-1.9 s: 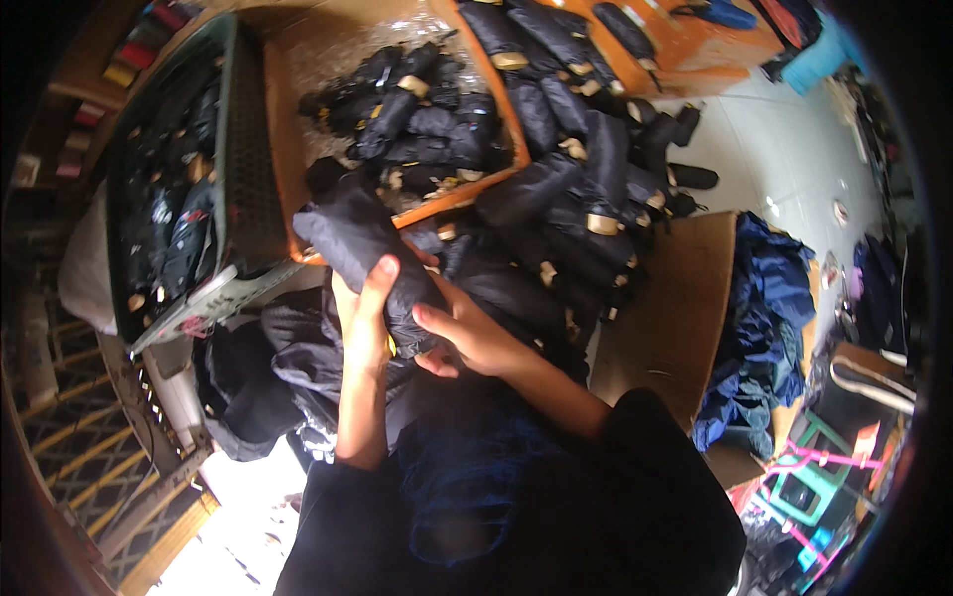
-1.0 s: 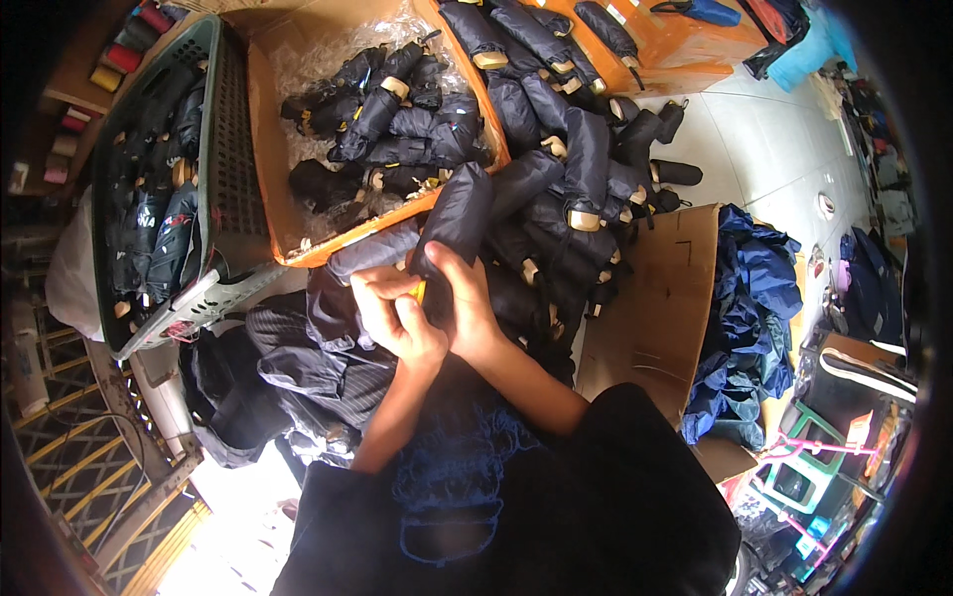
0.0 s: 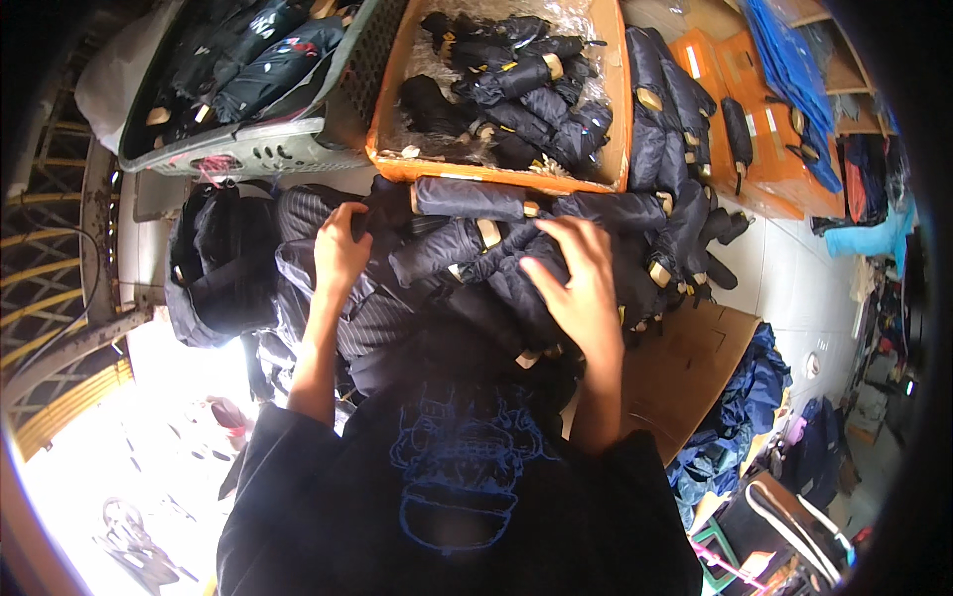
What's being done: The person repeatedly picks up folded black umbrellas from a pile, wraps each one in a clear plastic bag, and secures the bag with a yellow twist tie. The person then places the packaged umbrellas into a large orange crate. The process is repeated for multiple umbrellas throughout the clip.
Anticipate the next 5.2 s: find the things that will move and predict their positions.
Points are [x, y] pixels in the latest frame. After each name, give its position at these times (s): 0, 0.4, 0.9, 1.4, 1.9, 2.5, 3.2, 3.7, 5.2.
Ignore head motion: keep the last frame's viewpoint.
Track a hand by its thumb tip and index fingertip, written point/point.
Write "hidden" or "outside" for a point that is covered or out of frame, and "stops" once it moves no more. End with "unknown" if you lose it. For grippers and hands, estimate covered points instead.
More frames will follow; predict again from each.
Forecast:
folded black umbrella with yellow tag: [582, 134] [582, 134] [582, 134] [582, 134] [582, 134] [582, 134] [600, 195] [515, 296] [486, 287]
black fabric umbrella sleeve: hidden [413, 269] [422, 247] [524, 151] [396, 215] [379, 200] [362, 225] [405, 229] hidden
left hand: [365, 237]/[360, 206] [371, 274]/[389, 253] [367, 226]/[370, 224] [372, 275]/[376, 267] [405, 230]/[410, 236] [397, 257]/[370, 208] [421, 233]/[391, 203] [430, 267]/[423, 228] [470, 292]/[472, 281]
right hand: [532, 260]/[549, 223] [453, 265]/[436, 239] [467, 251]/[474, 267] [547, 187]/[536, 192] [431, 265]/[428, 244] [510, 114]/[512, 95] [649, 181]/[587, 160] [545, 301]/[517, 240] [461, 305]/[501, 266]

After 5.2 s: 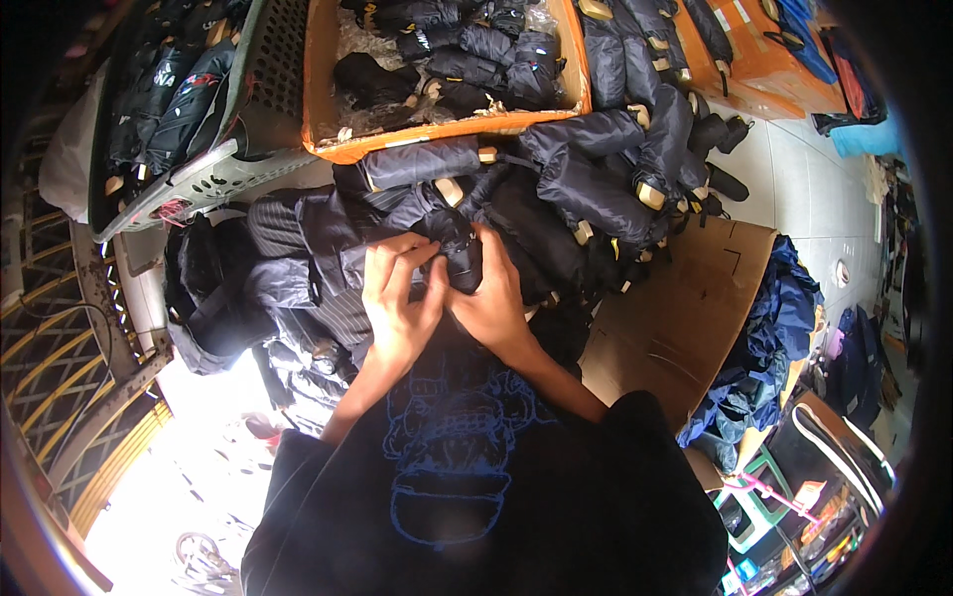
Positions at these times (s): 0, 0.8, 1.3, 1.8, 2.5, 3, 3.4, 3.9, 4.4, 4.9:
folded black umbrella with yellow tag: [456, 250] [455, 260] [452, 259] [448, 258] [451, 271] [453, 275] [462, 277] [463, 279] [480, 275] [504, 245]
left hand: [436, 260]/[433, 248] [429, 260]/[425, 244] [418, 257]/[411, 251] [419, 264]/[416, 253] [412, 259]/[414, 251] [418, 263]/[421, 243] [433, 272]/[432, 260] [444, 290]/[435, 274] [453, 270]/[447, 262] [465, 265]/[438, 242]
right hand: [434, 274]/[468, 224] [431, 282]/[467, 235] [442, 294]/[459, 237] [428, 287]/[453, 233] [438, 288]/[436, 253] [445, 293]/[440, 264] [465, 255]/[446, 245] [465, 262]/[445, 244] [490, 260]/[464, 250] [491, 250]/[498, 214]

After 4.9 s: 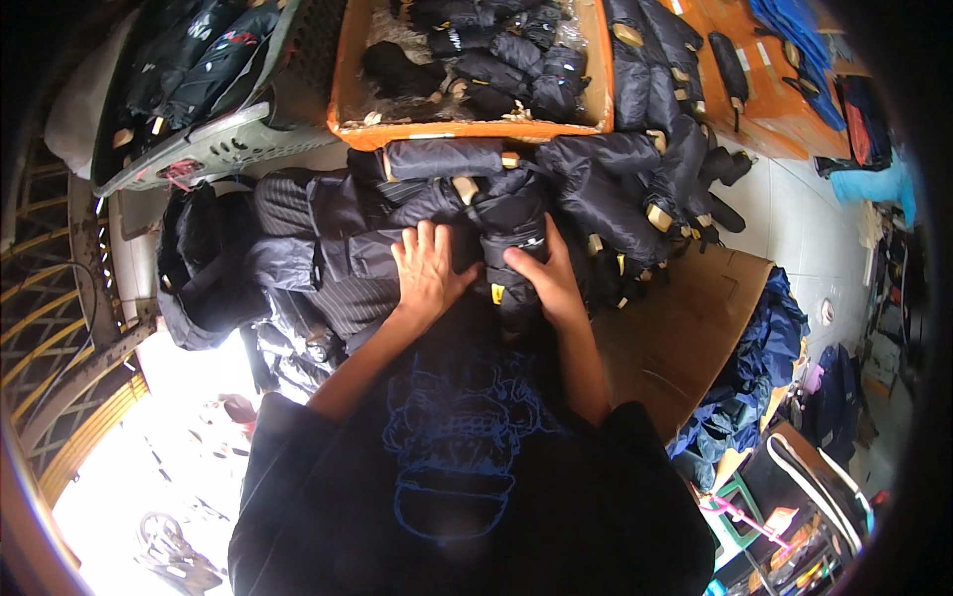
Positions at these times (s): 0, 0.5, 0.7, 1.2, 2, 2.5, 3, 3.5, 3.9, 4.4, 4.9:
folded black umbrella with yellow tag: [514, 250] [480, 254] [471, 253] [471, 267] [471, 297] [476, 278] [478, 289] [476, 309] [474, 291] [473, 290] [485, 282]
black fabric umbrella sleeve: [365, 253] [389, 248] [400, 242] [396, 214] [412, 207] [404, 219] [410, 210] [405, 214] [374, 221] [401, 213] [419, 217]
left hand: [469, 266]/[446, 240] [407, 237]/[402, 228] [419, 230]/[415, 220] [439, 239]/[439, 226] [435, 232]/[433, 223] [436, 248]/[444, 236] [427, 239]/[419, 234] [422, 248]/[419, 239] [435, 254]/[429, 238] [441, 264]/[438, 250] [449, 268]/[445, 258]
right hand: [504, 252]/[512, 218] [477, 276]/[524, 219] [475, 279]/[513, 222] [460, 297]/[481, 231] [463, 322]/[461, 281] [464, 281]/[478, 249] [460, 304]/[471, 275] [464, 328]/[463, 296] [457, 287]/[453, 264] [458, 291]/[461, 251] [468, 254]/[474, 233]

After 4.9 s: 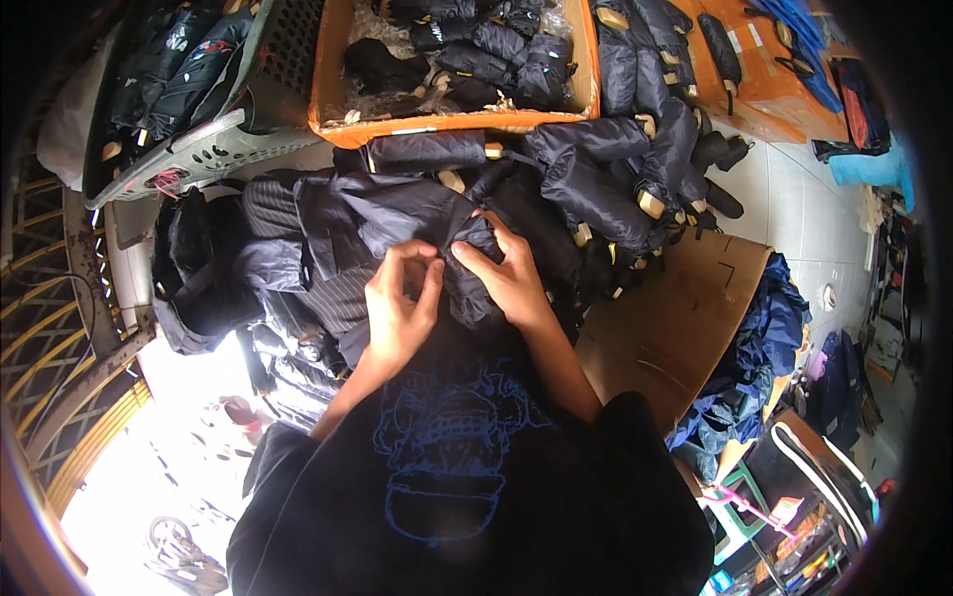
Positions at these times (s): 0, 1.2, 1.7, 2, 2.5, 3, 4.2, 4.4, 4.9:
folded black umbrella with yellow tag: [472, 276] [459, 292] [446, 293] [425, 289] [432, 292] [433, 287] [421, 329] [435, 325] [440, 301]
black fabric umbrella sleeve: [402, 213] [402, 223] [406, 222] [380, 233] [378, 233] [336, 227] [381, 256] [395, 251] [395, 217]
left hand: [434, 263]/[430, 253] [433, 278]/[432, 265] [427, 284]/[418, 269] [376, 274]/[381, 267] [387, 272]/[386, 269] [334, 260]/[323, 258] [405, 354]/[395, 314] [425, 365]/[403, 321] [418, 311]/[410, 284]
right hand: [453, 248]/[459, 227] [459, 252]/[455, 248] [440, 275]/[450, 252] [424, 301]/[428, 244] [438, 297]/[438, 253] [437, 312]/[435, 257] [429, 348]/[424, 284] [450, 328]/[431, 286] [439, 287]/[437, 245]

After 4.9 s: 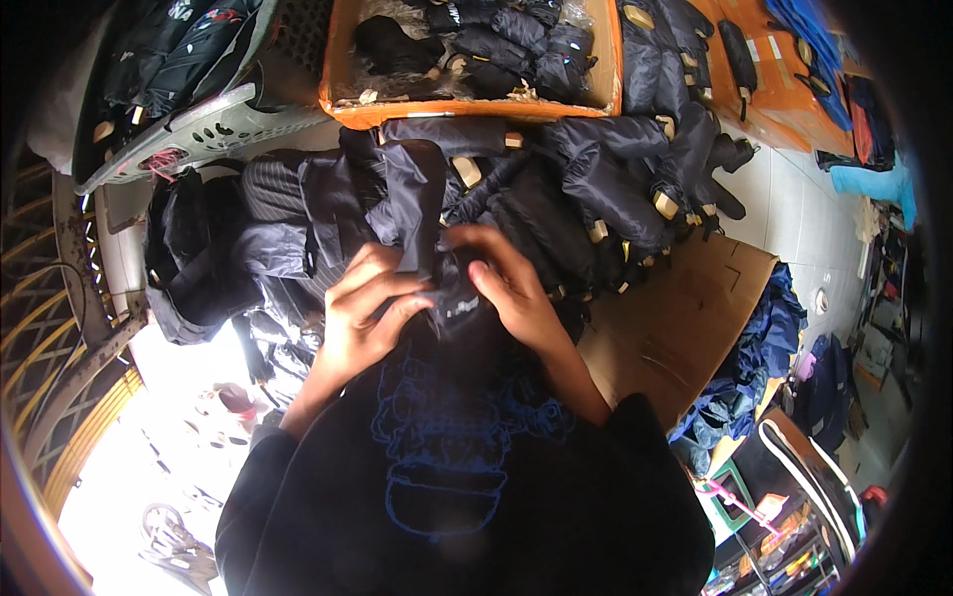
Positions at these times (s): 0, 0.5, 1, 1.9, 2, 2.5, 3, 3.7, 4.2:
folded black umbrella with yellow tag: [459, 295] [480, 275] [485, 266] [517, 275] [521, 275] [529, 267] [522, 271] stops
black fabric umbrella sleeve: [414, 206] [400, 197] [415, 203] [440, 199] stops
left hand: [436, 305]/[430, 277] [437, 274]/[438, 247] [461, 268]/[451, 259] [501, 245]/[496, 242] [503, 247]/[503, 244] [507, 246]/[505, 244] [503, 251]/[498, 248] [506, 252]/[505, 247] [508, 251]/[506, 246]
right hand: [459, 280]/[454, 236] [495, 266]/[500, 203] [502, 249]/[481, 240] [510, 264]/[521, 242] [508, 263]/[525, 247] [509, 263]/[533, 249] [506, 266]/[527, 247] [535, 268]/[540, 257] [540, 256]/[541, 245]

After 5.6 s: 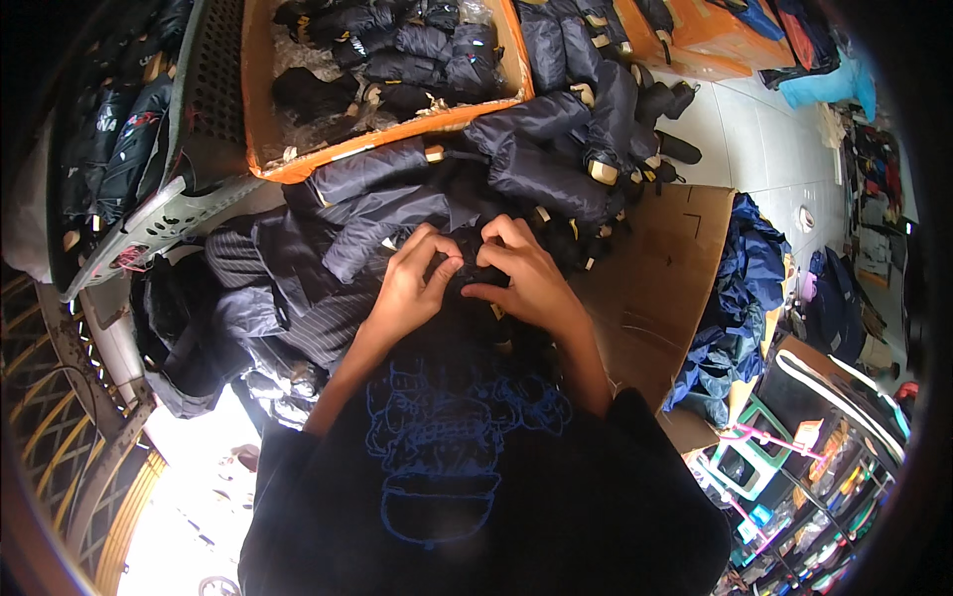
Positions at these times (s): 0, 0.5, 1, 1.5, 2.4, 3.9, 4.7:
folded black umbrella with yellow tag: [476, 283] [476, 278] [472, 274] [475, 291] [447, 288] [415, 298] [412, 302]
black fabric umbrella sleeve: [383, 229] [381, 230] [380, 231] [386, 228] [371, 214] [336, 215] [331, 228]
left hand: [459, 264]/[455, 255] [464, 270]/[457, 253] [450, 255]/[442, 251] [452, 281]/[446, 275] [370, 252]/[347, 203] [362, 259]/[348, 252] [378, 270]/[372, 260]
right hand: [472, 296]/[487, 268] [478, 278]/[473, 251] [481, 241]/[472, 221] [465, 261]/[469, 237] [441, 280]/[399, 215] [409, 300]/[384, 245] [399, 296]/[392, 258]

